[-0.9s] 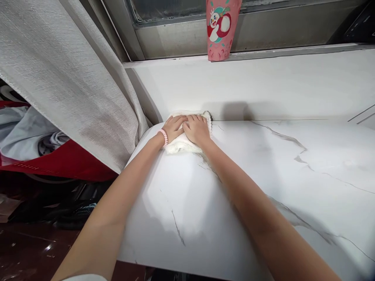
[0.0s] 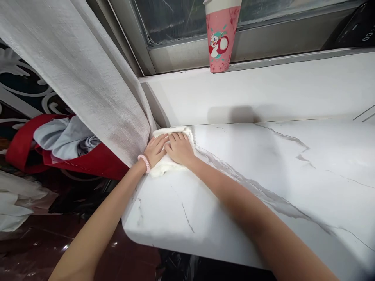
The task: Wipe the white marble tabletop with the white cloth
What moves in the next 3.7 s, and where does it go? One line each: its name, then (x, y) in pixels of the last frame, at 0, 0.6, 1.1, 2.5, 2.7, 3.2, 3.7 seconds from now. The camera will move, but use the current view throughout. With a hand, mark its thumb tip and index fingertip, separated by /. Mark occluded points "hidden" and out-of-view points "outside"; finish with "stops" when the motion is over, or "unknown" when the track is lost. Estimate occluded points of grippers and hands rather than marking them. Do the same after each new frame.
white cloth: (171, 151) (158, 217) (189, 149) (219, 204) (223, 166) (237, 142) (255, 182)
left hand: (167, 148)/(171, 140) (151, 210)/(157, 186) (189, 145)/(187, 137) (214, 192)/(209, 175) (224, 160)/(222, 149) (241, 137)/(240, 128) (258, 173)/(253, 158)
right hand: (167, 144)/(168, 139) (152, 209)/(153, 189) (188, 142)/(185, 136) (217, 191)/(209, 176) (226, 157)/(220, 148) (243, 132)/(237, 128) (263, 170)/(252, 157)

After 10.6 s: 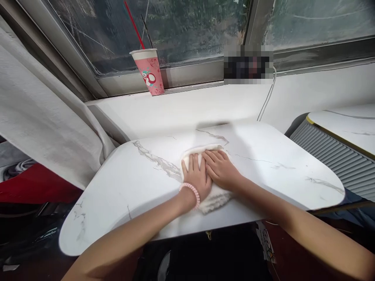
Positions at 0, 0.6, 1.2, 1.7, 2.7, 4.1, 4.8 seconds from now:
white cloth: (207, 176) (226, 161) (218, 137) (218, 140) (259, 193) (233, 136) (270, 179)
left hand: (208, 172)/(203, 157) (226, 155)/(221, 144) (219, 130)/(217, 126) (220, 134)/(217, 130) (264, 186)/(251, 167) (233, 131)/(230, 125) (274, 173)/(263, 157)
right hand: (206, 164)/(201, 155) (224, 148)/(218, 144) (219, 127)/(214, 126) (220, 131)/(215, 128) (260, 177)/(247, 164) (232, 127)/(227, 125) (271, 165)/(260, 155)

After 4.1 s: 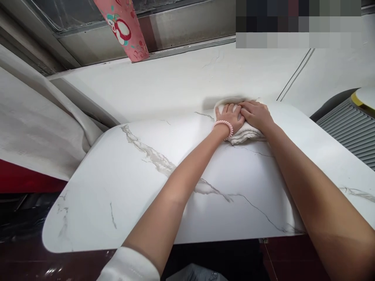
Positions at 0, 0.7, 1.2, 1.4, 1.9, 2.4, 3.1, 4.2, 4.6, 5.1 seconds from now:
white cloth: (241, 122) (286, 184) (302, 174) (287, 146) (264, 120) (267, 117) (303, 141) (303, 197) (272, 160) (244, 124)
left hand: (243, 115)/(240, 107) (294, 177)/(281, 154) (316, 164)/(306, 145) (296, 138)/(289, 126) (271, 109)/(266, 104) (271, 107)/(265, 102) (311, 133)/(295, 121) (312, 195)/(297, 166) (275, 151)/(271, 137) (246, 113)/(247, 108)
right hand: (242, 109)/(236, 107) (291, 167)/(276, 151) (312, 153)/(297, 142) (293, 130)/(281, 124) (267, 107)/(260, 104) (270, 104)/(265, 100) (308, 127)/(294, 122) (304, 178)/(292, 164) (273, 142)/(265, 135) (249, 110)/(242, 109)

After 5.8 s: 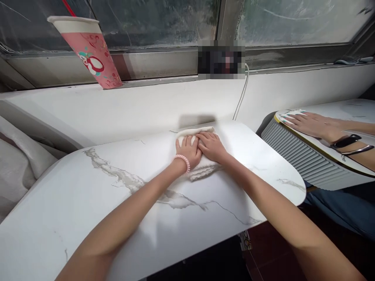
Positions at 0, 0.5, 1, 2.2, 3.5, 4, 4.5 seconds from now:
white cloth: (198, 153) (216, 207) (182, 193) (153, 157) (129, 177) (127, 154) (105, 183)
left hand: (199, 147)/(197, 138) (218, 199)/(215, 177) (183, 184)/(184, 168) (150, 153)/(152, 144) (127, 172)/(133, 160) (122, 149)/(129, 140) (99, 180)/(106, 166)
right hand: (199, 142)/(195, 136) (218, 190)/(210, 174) (183, 176)/(178, 165) (153, 147)/(149, 142) (127, 166)/(126, 159) (124, 145)/(123, 141) (99, 173)/(97, 167)

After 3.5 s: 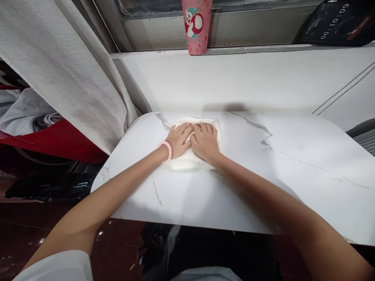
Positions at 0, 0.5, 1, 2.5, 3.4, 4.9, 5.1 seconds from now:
white cloth: (192, 144) (188, 125) (173, 143) (155, 122) (130, 185) (154, 129) (141, 147)
left hand: (192, 140)/(196, 131) (187, 119)/(192, 113) (170, 139)/(174, 130) (155, 116)/(159, 112) (119, 176)/(127, 157) (150, 122)/(157, 118) (136, 140)/(144, 132)
right hand: (194, 134)/(191, 128) (189, 115)/(187, 111) (173, 133)/(169, 128) (155, 116)/(152, 108) (119, 180)/(116, 163) (149, 123)/(149, 114) (134, 142)/(134, 130)

